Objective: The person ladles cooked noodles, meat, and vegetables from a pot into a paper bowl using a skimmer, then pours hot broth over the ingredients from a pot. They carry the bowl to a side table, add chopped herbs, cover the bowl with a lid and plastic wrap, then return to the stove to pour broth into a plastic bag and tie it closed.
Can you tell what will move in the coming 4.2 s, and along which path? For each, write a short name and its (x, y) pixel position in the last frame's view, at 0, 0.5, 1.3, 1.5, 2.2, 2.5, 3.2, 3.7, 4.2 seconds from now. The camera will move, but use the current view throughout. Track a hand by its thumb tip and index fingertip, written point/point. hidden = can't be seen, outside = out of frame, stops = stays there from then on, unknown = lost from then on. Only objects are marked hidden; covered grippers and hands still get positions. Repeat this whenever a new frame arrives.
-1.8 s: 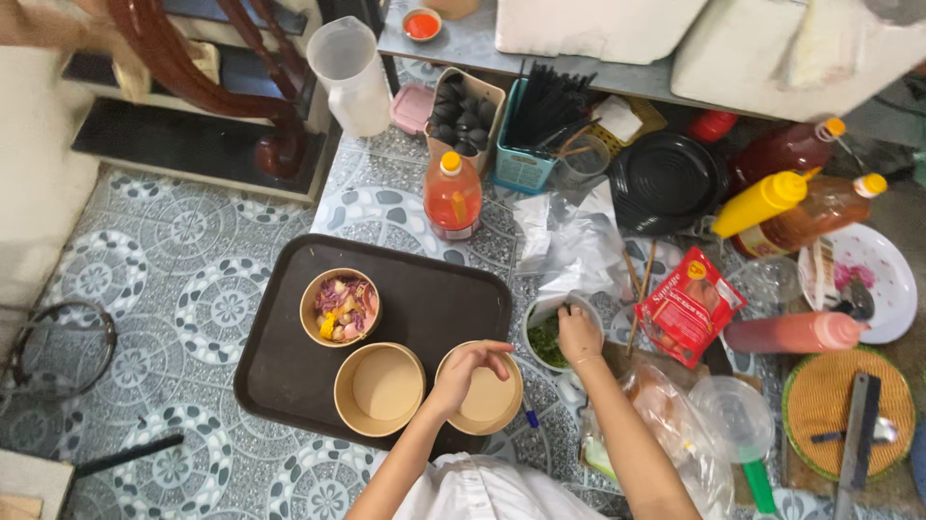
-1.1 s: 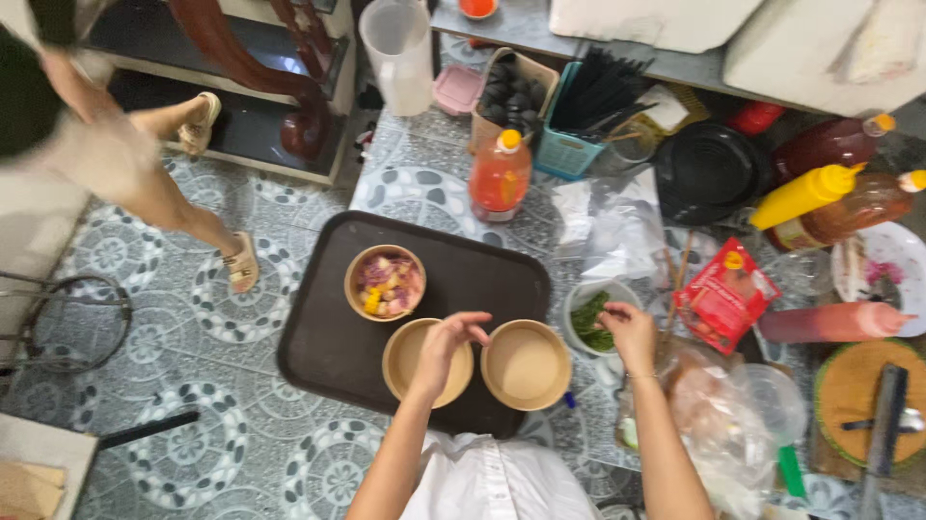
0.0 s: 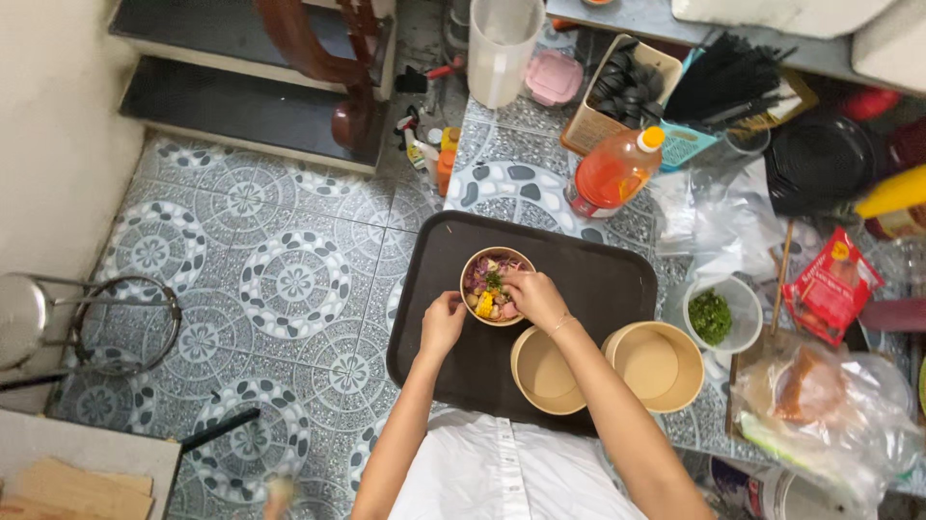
paper bowl filled with food: (496, 286) (496, 288) (481, 285) (481, 285) (487, 283) (487, 286) (559, 296) (590, 294) (590, 294)
tall stack of paper bowls: (551, 370) (551, 370) (574, 323) (628, 265) (666, 224) stops
short stack of paper bowls: (654, 367) (654, 367) (642, 362) (636, 361) (666, 364) stops
left hand: (465, 297)/(462, 287) (463, 298)/(458, 303) (524, 330)/(524, 312) (572, 270)/(574, 258) (473, 318)/(472, 309) (459, 290)/(449, 292) (525, 310)/(511, 313) (631, 299)/(642, 294) (697, 349)/(705, 338)
right hand: (501, 283)/(496, 271) (551, 352)/(553, 311) (641, 352)/(642, 348) (650, 360)/(643, 346) (501, 288)/(493, 280) (520, 277)/(512, 268) (605, 291)/(603, 291) (889, 320)/(884, 311) (824, 427)/(859, 478)

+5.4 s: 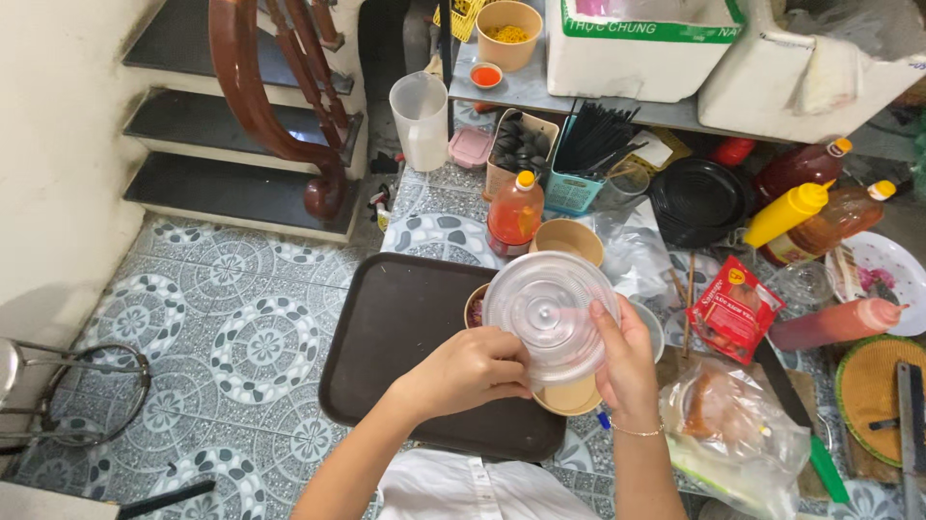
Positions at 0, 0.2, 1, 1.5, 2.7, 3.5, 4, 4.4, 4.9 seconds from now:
paper bowl filled with food: (476, 306) (476, 306) (476, 306) (476, 306) (459, 368) stops
clear plastic lid: (550, 315) (543, 309) (472, 290) (455, 322) (501, 337) (462, 366) stops
clear plastic lid: hidden hidden (407, 268) (440, 249) stops
left hand: (526, 398)/(518, 384) (515, 382)/(513, 372) (372, 292)/(380, 294) (445, 370)/(448, 360) (435, 385)/(430, 381) (430, 366)/(426, 352) (428, 361)/(426, 362) (439, 383)/(436, 394) (437, 376)/(440, 385)
right hand: (597, 305)/(589, 287) (614, 301)/(584, 285) (511, 322)/(507, 325) (500, 325)/(482, 320) (532, 339)/(521, 336) (494, 358)/(497, 332) (490, 360)/(495, 330) (485, 379)/(494, 374) (474, 386)/(475, 390)

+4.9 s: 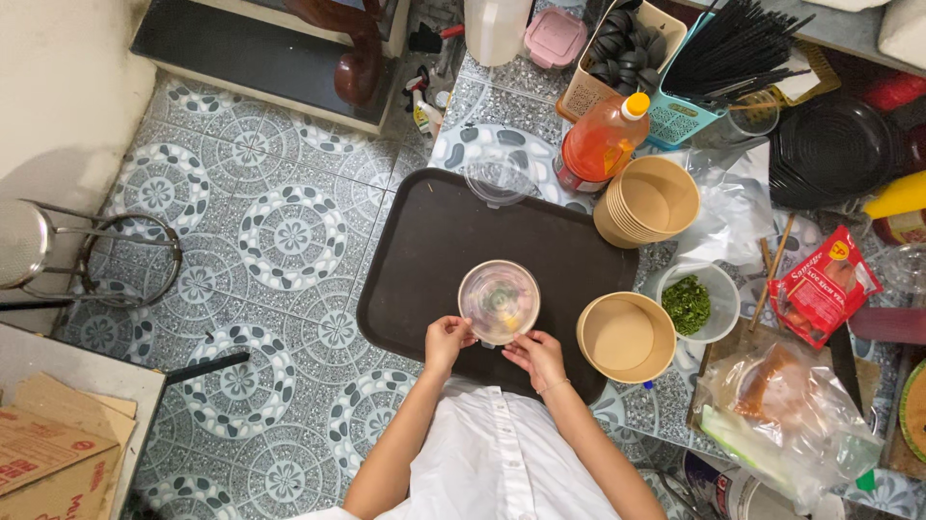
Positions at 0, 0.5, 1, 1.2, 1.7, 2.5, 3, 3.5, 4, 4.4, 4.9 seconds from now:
paper bowl filled with food: (499, 303) (503, 306) (503, 304) (503, 305) (503, 306) (516, 297) (530, 295) stops
clear plastic lid: (499, 300) (503, 303) (503, 301) (503, 302) (503, 303) (518, 294) (531, 292) stops
translucent plastic carrier bag: hidden hidden hidden hidden hidden (718, 220) (714, 206) (750, 208) (596, 251) (503, 287) (467, 309)
left hand: (473, 306)/(475, 314) (485, 323)/(486, 328) (489, 320)/(478, 312) (490, 325)/(486, 315) (491, 284)/(483, 252) (498, 283)/(473, 251) (509, 292)/(494, 261) (541, 290)/(538, 260) (562, 295)/(562, 268) (510, 313)/(506, 316) (510, 326)/(502, 314)
right hand: (510, 322)/(509, 324) (503, 327)/(508, 326) (500, 327)/(509, 319) (504, 326)/(517, 318) (505, 309)/(532, 275) (530, 310)/(544, 279) (693, 229)/(717, 209) (841, 177)/(847, 171) (570, 312)/(621, 233) (520, 309)/(517, 291) (500, 318)/(501, 307)

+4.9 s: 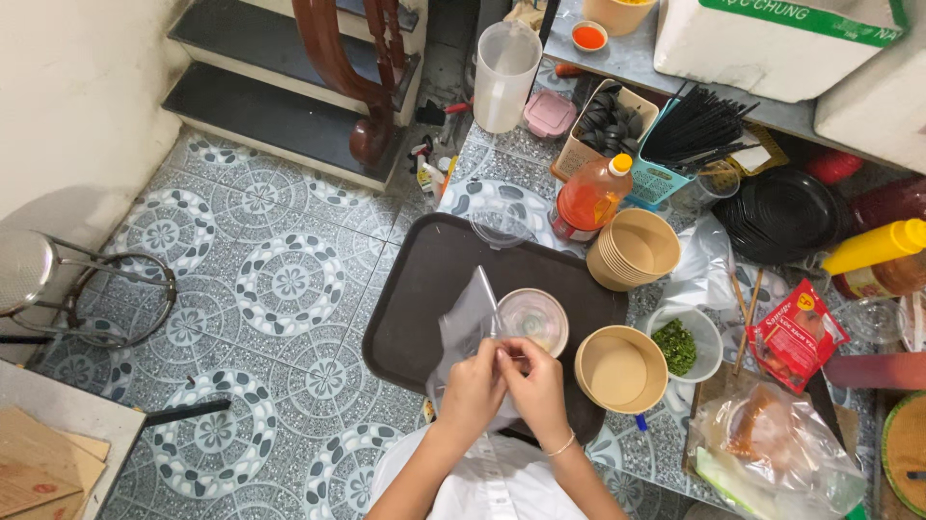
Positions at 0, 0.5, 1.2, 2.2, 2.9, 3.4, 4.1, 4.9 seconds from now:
paper bowl filled with food: (531, 325) (531, 325) (531, 325) (528, 345) (408, 333) (410, 335) (509, 339) (510, 336)
clear plastic lid: (531, 322) (531, 322) (531, 322) (534, 343) (408, 330) (410, 333) (509, 336) (510, 333)
translucent plastic carrier bag: (470, 339) (493, 346) (489, 364) (436, 312) (402, 308) (411, 315) (512, 343) (506, 339)
left hand: (509, 360)/(502, 347) (462, 346)/(459, 358) (430, 336)/(434, 331) (413, 300)/(409, 294) (376, 317)/(370, 330) (387, 334)/(383, 337) (468, 336)/(461, 336) (543, 360)/(545, 354)
right hand: (500, 353)/(500, 344) (555, 339)/(561, 344) (564, 346)/(563, 335) (546, 380)/(546, 372) (433, 338)/(433, 335) (464, 292)/(461, 299) (580, 357)/(584, 335) (584, 378)/(589, 343)

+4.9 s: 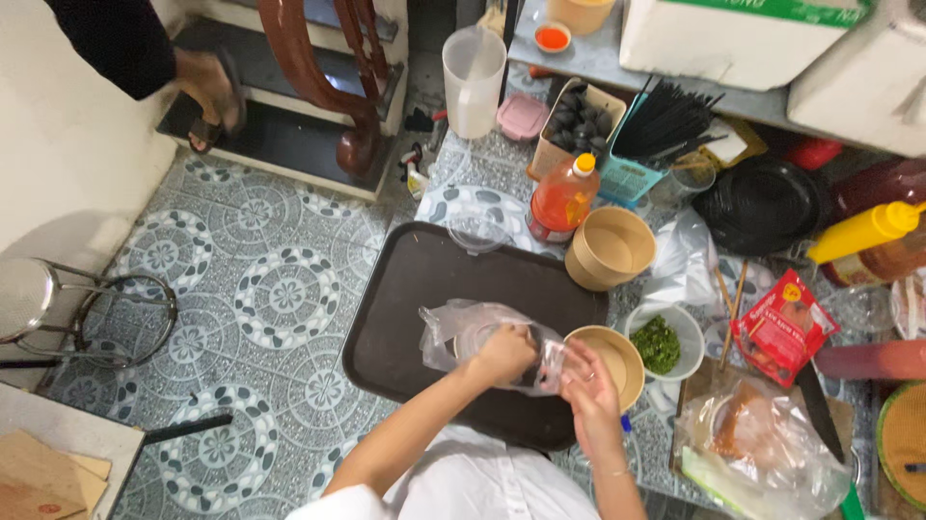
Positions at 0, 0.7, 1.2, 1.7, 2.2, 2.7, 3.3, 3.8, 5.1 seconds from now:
paper bowl filled with food: (489, 341) (481, 322) (475, 322) (476, 323) (477, 321) (481, 318) (489, 325) stops
clear plastic lid: (489, 338) (481, 319) (475, 319) (476, 320) (477, 318) (481, 315) (489, 322) stops
translucent plastic carrier bag: (489, 344) (486, 324) (481, 334) (480, 330) (476, 326) (486, 317) (496, 331) (480, 325) (480, 325)
left hand: (530, 364)/(532, 357) (518, 355)/(516, 350) (504, 356)/(517, 337) (522, 363)/(512, 345) (506, 350)/(509, 336) (431, 287)/(424, 301) (457, 295)/(447, 292) (458, 276)/(434, 274) (539, 279)/(519, 288)
right hand: (567, 380)/(573, 344) (572, 365)/(573, 342) (500, 345)/(490, 342) (523, 342)/(517, 342) (530, 347)/(519, 344) (462, 337)/(449, 319) (469, 348)/(454, 332) (704, 383)/(706, 371) (707, 309)/(700, 311)

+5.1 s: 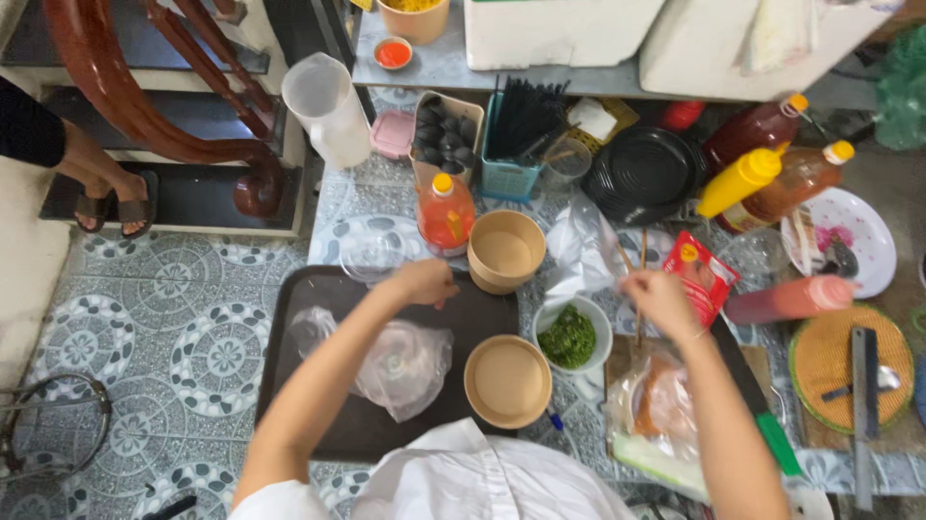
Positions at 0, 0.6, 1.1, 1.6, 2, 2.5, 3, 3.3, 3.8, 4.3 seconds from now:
clear flat plastic bag: hidden hidden hidden hidden outside outside (463, 256) (472, 317) (415, 368) (404, 372)
left hand: (456, 292)/(439, 306) (470, 277)/(471, 275) (458, 212)/(458, 217) (375, 221)/(395, 201) (405, 191)/(422, 171) (398, 192)/(408, 177) (404, 269)/(426, 227) (386, 323)/(395, 322) (451, 368)/(419, 376) (271, 322)/(279, 346)
right hand: (624, 282)/(619, 285) (670, 255)/(667, 243) (598, 218)/(594, 211) (515, 115)/(510, 92) outside outside (536, 247)/(537, 226) (560, 309)/(566, 290) (424, 426)/(452, 364) (531, 363)/(525, 357)

